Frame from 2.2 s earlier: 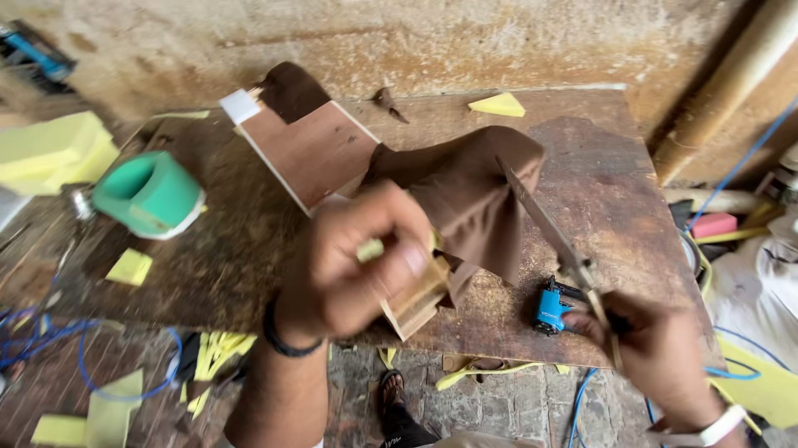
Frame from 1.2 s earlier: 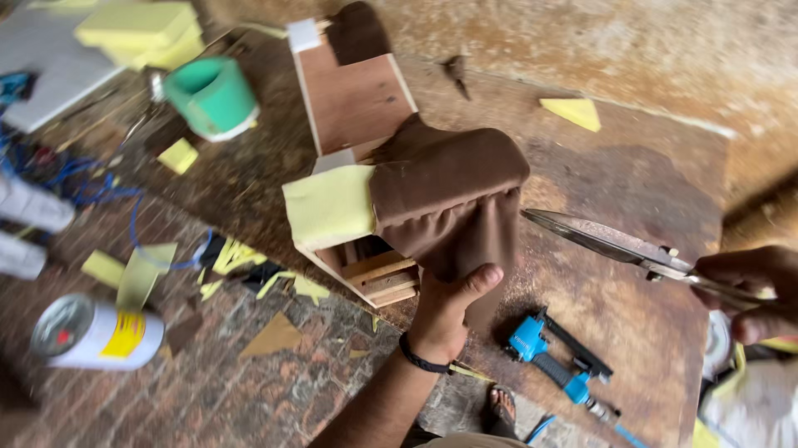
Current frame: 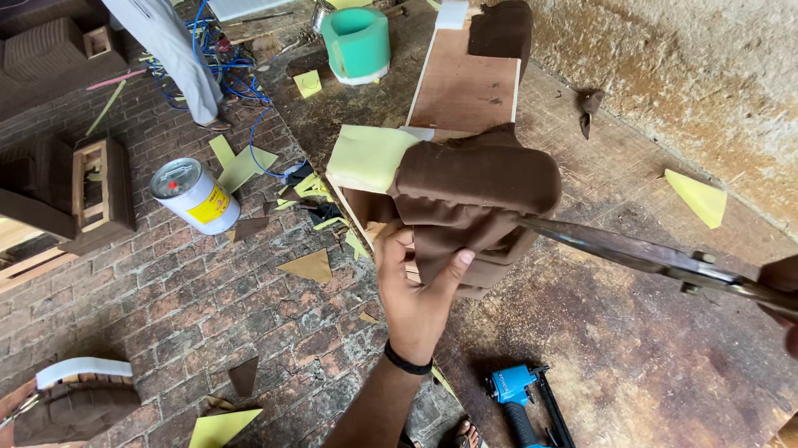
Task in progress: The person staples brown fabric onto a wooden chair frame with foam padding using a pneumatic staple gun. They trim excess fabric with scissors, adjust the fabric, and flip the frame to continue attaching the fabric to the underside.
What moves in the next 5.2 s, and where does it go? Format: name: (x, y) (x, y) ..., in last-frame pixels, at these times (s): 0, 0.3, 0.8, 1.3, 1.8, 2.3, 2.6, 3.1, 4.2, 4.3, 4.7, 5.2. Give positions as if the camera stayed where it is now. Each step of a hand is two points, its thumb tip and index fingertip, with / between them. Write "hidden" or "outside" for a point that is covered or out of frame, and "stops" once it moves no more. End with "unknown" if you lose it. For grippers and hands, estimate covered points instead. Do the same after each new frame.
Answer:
large brass-handled scissors: (692, 270) (699, 268) (689, 272) (691, 261) (712, 264) (609, 248) (550, 235) (525, 242) (622, 297) (636, 311) (586, 360) (427, 352)
brown fabric offcut with tan backing: hidden hidden hidden hidden hidden (459, 245) (448, 244) (454, 267) (489, 328) (473, 316) (346, 231) (431, 231)
left hand: (467, 254)/(434, 230) (474, 257)/(437, 239) (472, 262)/(456, 251) (491, 274)/(476, 213) (486, 294)/(492, 259) (495, 285)/(497, 281) (494, 285)/(493, 282) (495, 290)/(493, 289) (521, 392)/(511, 369) (503, 391)/(507, 373) (365, 254)/(353, 246) (432, 233)/(430, 209)
right hand: (729, 352)/(750, 338) (728, 350)/(747, 335) (729, 353)/(743, 336) (729, 349)/(739, 332) (729, 350)/(736, 332) (677, 311)/(699, 299) (612, 304)/(634, 284) (586, 300)/(609, 296) (646, 352)/(677, 337) (643, 370)/(674, 357) (605, 439)/(628, 442) (415, 403)/(409, 401)

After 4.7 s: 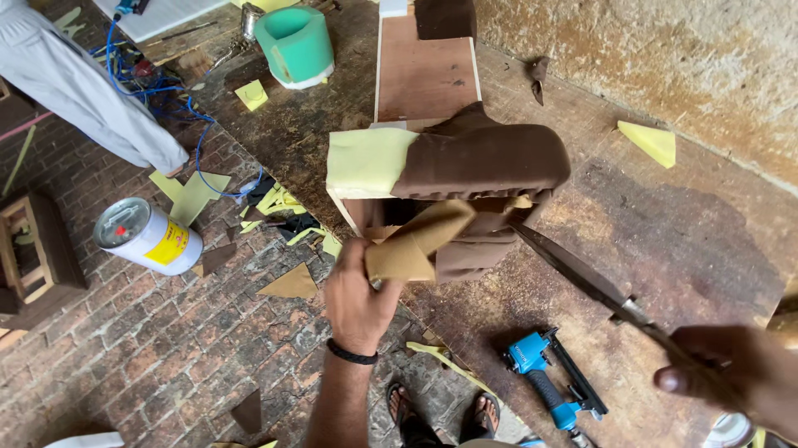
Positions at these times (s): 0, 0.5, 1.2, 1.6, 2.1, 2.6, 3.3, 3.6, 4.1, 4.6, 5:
large brass-handled scissors: (626, 311) (469, 342) (438, 288) (496, 272) (559, 268) (561, 338) (546, 349) (498, 372) (457, 316) (462, 333) (506, 320)
brown fabric offcut with tan backing: (414, 243) (537, 221) (628, 230) (664, 245) (606, 269) (472, 302) (507, 300) (525, 299) stops
left hand: (407, 260)/(385, 254) (459, 223)/(451, 199) (453, 217)/(459, 209) (458, 234)/(463, 233) (471, 269)/(476, 262) (408, 314)/(393, 307) (485, 270)/(472, 268) (485, 271)/(471, 277) (486, 269)/(467, 278) (482, 268)/(466, 278) (469, 275)/(461, 289)
right hand: (666, 381)/(684, 378) (477, 396)/(466, 394) (404, 313)/(414, 325) (475, 312)/(495, 316) (572, 321)/(584, 313) (574, 380)/(587, 385) (554, 385)/(556, 400) (510, 416)/(507, 421) (435, 345)/(433, 348) (440, 357)/(446, 372) (504, 356)/(509, 354)

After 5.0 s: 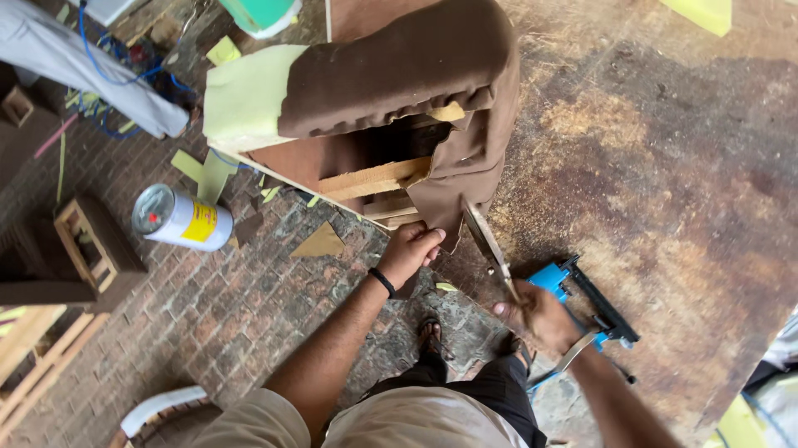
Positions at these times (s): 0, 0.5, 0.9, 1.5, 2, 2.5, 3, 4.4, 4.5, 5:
wooden chair frame with foam and brown fabric: (377, 100) (377, 100) (377, 100) (377, 100) (383, 118) (395, 115) (402, 108) stops
large brass-handled scissors: (501, 268) (507, 234) (492, 217) (603, 238) (580, 227) (555, 214) stops
blue pneumatic staple gun: (576, 299) (576, 299) (576, 299) (576, 299) (576, 299) (567, 317) (482, 299) (463, 276) (465, 277) (486, 281)
left hand: (443, 232)/(435, 248) (453, 247)/(451, 259) (449, 256)/(450, 264) (486, 230)/(464, 206) (479, 197)/(479, 186) (492, 201)/(469, 202) (483, 193)/(473, 168) (440, 256)/(442, 252) (422, 248)/(429, 254) (415, 200)/(415, 188)
right hand: (493, 309)/(503, 304) (526, 280)/(540, 269) (519, 259)/(535, 244) (597, 269)/(624, 286) (562, 147)/(567, 136) (530, 312)/(588, 303) (483, 319)/(515, 278) (476, 289)/(496, 247) (475, 294)/(495, 249) (484, 282)/(489, 283)

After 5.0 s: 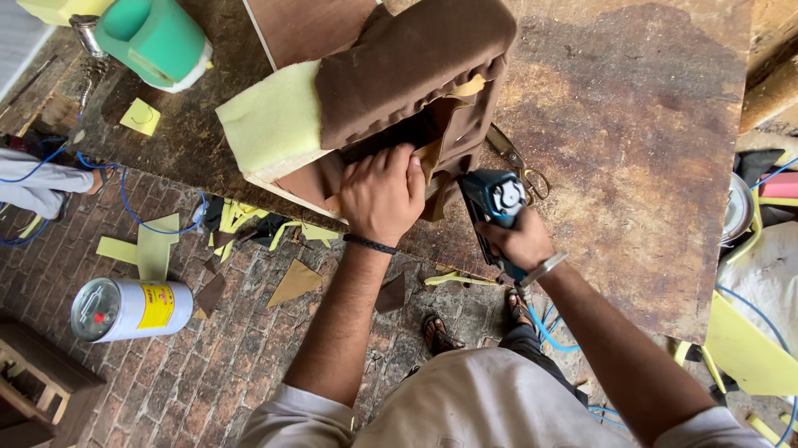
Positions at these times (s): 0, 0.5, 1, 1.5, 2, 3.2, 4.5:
wooden chair frame with foam and brown fabric: (368, 93) (368, 98) (354, 111) (354, 111) (354, 111) (354, 111) (359, 106)
blue pneumatic staple gun: (496, 214) (466, 207) (487, 225) (470, 233) (464, 253) (422, 217) (447, 226)
left hand: (413, 156)/(408, 147) (408, 151)/(404, 140) (423, 215)/(412, 215) (412, 210)/(404, 220) (398, 272)/(390, 277) (402, 297)/(397, 298) (407, 221)/(394, 177)
right hand: (486, 230)/(489, 230) (464, 224)/(467, 222) (483, 242)/(480, 232) (457, 247)/(445, 229) (452, 261)/(446, 256) (432, 241)/(437, 237) (451, 257)/(458, 226)

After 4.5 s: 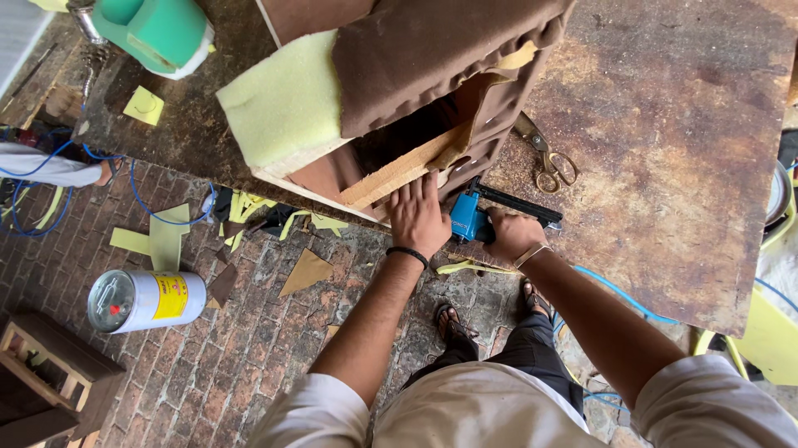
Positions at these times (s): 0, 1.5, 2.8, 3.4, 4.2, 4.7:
wooden chair frame with foam and brown fabric: (393, 87) (364, 72) (301, 94) (283, 90) (349, 79) (347, 123)
blue pneumatic staple gun: (489, 218) (622, 209) hidden hidden (643, 207) (643, 207)
left hand: (440, 211)/(426, 163) (482, 192)/(477, 179) (281, 151)/(293, 98) (297, 150)/(282, 88) (564, 247)/(548, 249) (532, 301)/(529, 303)
right hand: (485, 246)/(492, 212) (614, 236)/(608, 201) (337, 98)/(322, 53) (335, 146)/(314, 79) (552, 206)/(523, 193) (490, 230)/(484, 222)

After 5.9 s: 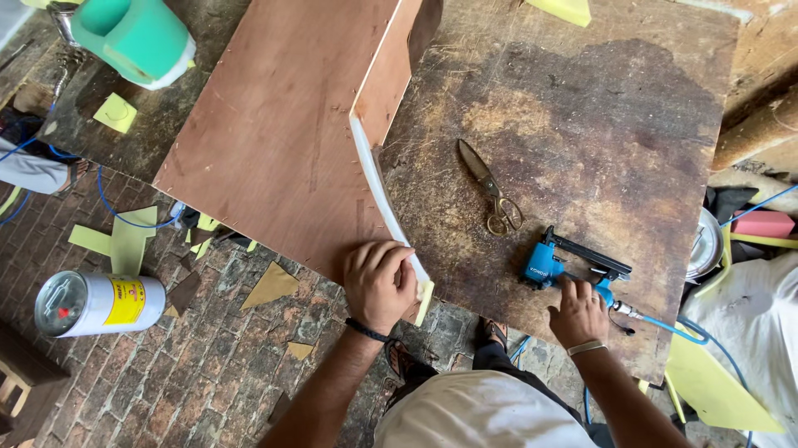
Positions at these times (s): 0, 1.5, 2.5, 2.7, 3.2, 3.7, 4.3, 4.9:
wooden chair frame with foam and brown fabric: (305, 137) (312, 124) (272, 135) (271, 138) (269, 171) (310, 134) (337, 113) (328, 127)
large brass-handled scissors: (490, 189) (490, 189) (490, 189) (490, 189) (490, 189) (490, 189) (538, 148) (523, 235)
blue pneumatic staple gun: (567, 268) (606, 201) stops
left hand: (408, 257)/(408, 250) (399, 245)/(403, 242) (212, 156)/(170, 151) (221, 186)/(183, 193) (336, 286)/(284, 290) (421, 231)/(353, 237) (463, 168)/(481, 118) (496, 183)/(486, 126)
right hand: (549, 309)/(560, 275) (462, 238)/(474, 204) (381, 303)/(359, 249) (411, 283)/(398, 243) (498, 138)/(477, 84) (490, 212)/(498, 184) (516, 180)/(533, 156) (503, 259)/(502, 261)

